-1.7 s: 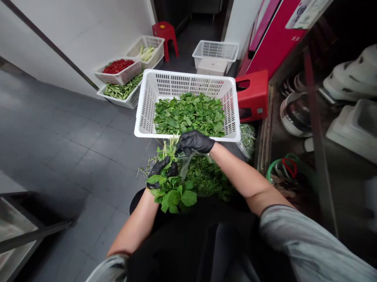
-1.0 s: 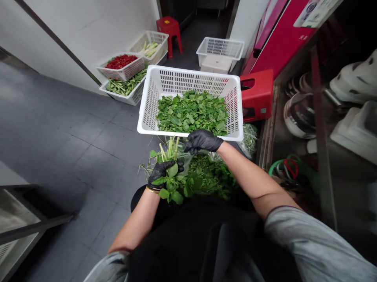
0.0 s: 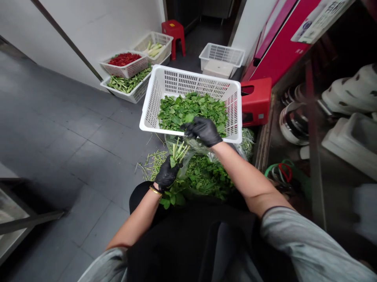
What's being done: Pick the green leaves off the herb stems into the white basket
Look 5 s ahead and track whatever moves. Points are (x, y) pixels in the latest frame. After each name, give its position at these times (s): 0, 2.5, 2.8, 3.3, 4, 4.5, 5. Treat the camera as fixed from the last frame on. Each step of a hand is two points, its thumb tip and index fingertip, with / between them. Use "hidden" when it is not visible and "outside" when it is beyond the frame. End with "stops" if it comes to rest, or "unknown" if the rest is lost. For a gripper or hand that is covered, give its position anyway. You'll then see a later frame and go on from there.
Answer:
bunch of leafy herb stems: (174, 171) (171, 160) (170, 159) (174, 158) (153, 164) (114, 175) (138, 172)
left hand: (182, 163)/(179, 158) (180, 166)/(176, 161) (178, 166)/(175, 163) (180, 170)/(177, 167) (153, 162)/(150, 171) (109, 170)/(111, 184) (142, 170)/(146, 166)
right hand: (188, 124)/(184, 129) (176, 161)/(182, 165) unknown

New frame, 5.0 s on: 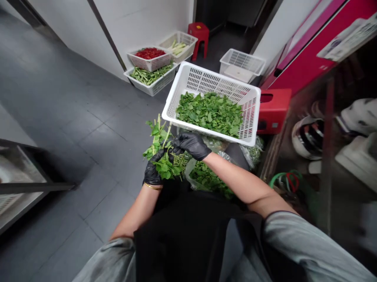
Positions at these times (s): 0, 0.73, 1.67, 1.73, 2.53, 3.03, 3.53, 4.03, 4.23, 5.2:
bunch of leafy herb stems: (161, 150) (182, 146) (167, 145) (165, 144) (179, 148) (186, 151) (187, 148) (181, 145) (183, 144) (190, 152)
left hand: (164, 150)/(167, 148) (187, 149)/(186, 144) (176, 146)/(175, 147) (176, 146)/(174, 146) unknown
right hand: (171, 141)/(173, 142) (200, 130)/(197, 132) (191, 142)/(190, 146) (196, 134)/(194, 139) (178, 145)/(179, 144) (209, 135)/(209, 135) (192, 141)/(189, 138) (225, 99)/(228, 95) (201, 121)/(202, 112) (195, 151)/(190, 145)

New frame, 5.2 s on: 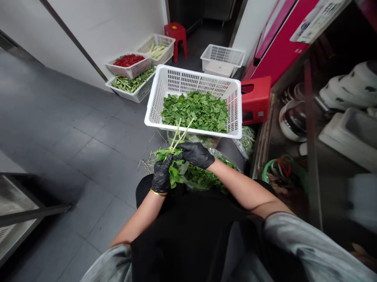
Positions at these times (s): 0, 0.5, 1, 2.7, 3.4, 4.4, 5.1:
bunch of leafy herb stems: (174, 157) (169, 168) (164, 166) (163, 164) (158, 156) (158, 163) (165, 162)
right hand: (178, 155)/(174, 150) (201, 140)/(198, 133) (180, 160)/(181, 155) (167, 172)/(165, 168) (178, 190)/(174, 187) (167, 154)/(174, 155) (169, 165)/(170, 163)

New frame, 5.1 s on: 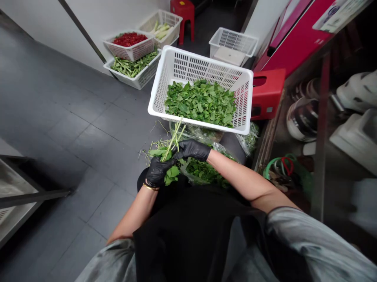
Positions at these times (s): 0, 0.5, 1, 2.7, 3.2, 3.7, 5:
bunch of leafy herb stems: (169, 154) (155, 154) (161, 156) (145, 146) (160, 151) (168, 157) (167, 153)
left hand: (179, 161)/(175, 151) (162, 155)/(160, 149) (163, 152)/(163, 155) (155, 147)/(151, 146) (162, 152)/(163, 158) (172, 160)/(172, 160) unknown
right hand: (174, 158)/(175, 156) (178, 138)/(180, 141) (178, 151)/(180, 153) (202, 102)/(204, 95) (162, 146)/(162, 147) (170, 162)/(169, 157) (179, 152)/(181, 152)

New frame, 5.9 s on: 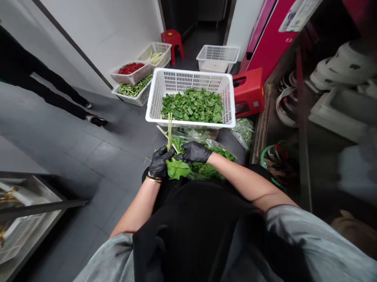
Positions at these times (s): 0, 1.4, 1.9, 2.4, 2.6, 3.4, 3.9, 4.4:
bunch of leafy herb stems: (174, 157) (176, 157) (167, 136) (176, 137) (172, 138) (152, 149) (167, 149) (169, 154)
left hand: (175, 150)/(172, 147) (180, 149)/(182, 147) (170, 128)/(167, 131) (179, 130)/(177, 130) (171, 131)/(172, 134) (154, 142)/(154, 140) (168, 144)/(168, 141) unknown

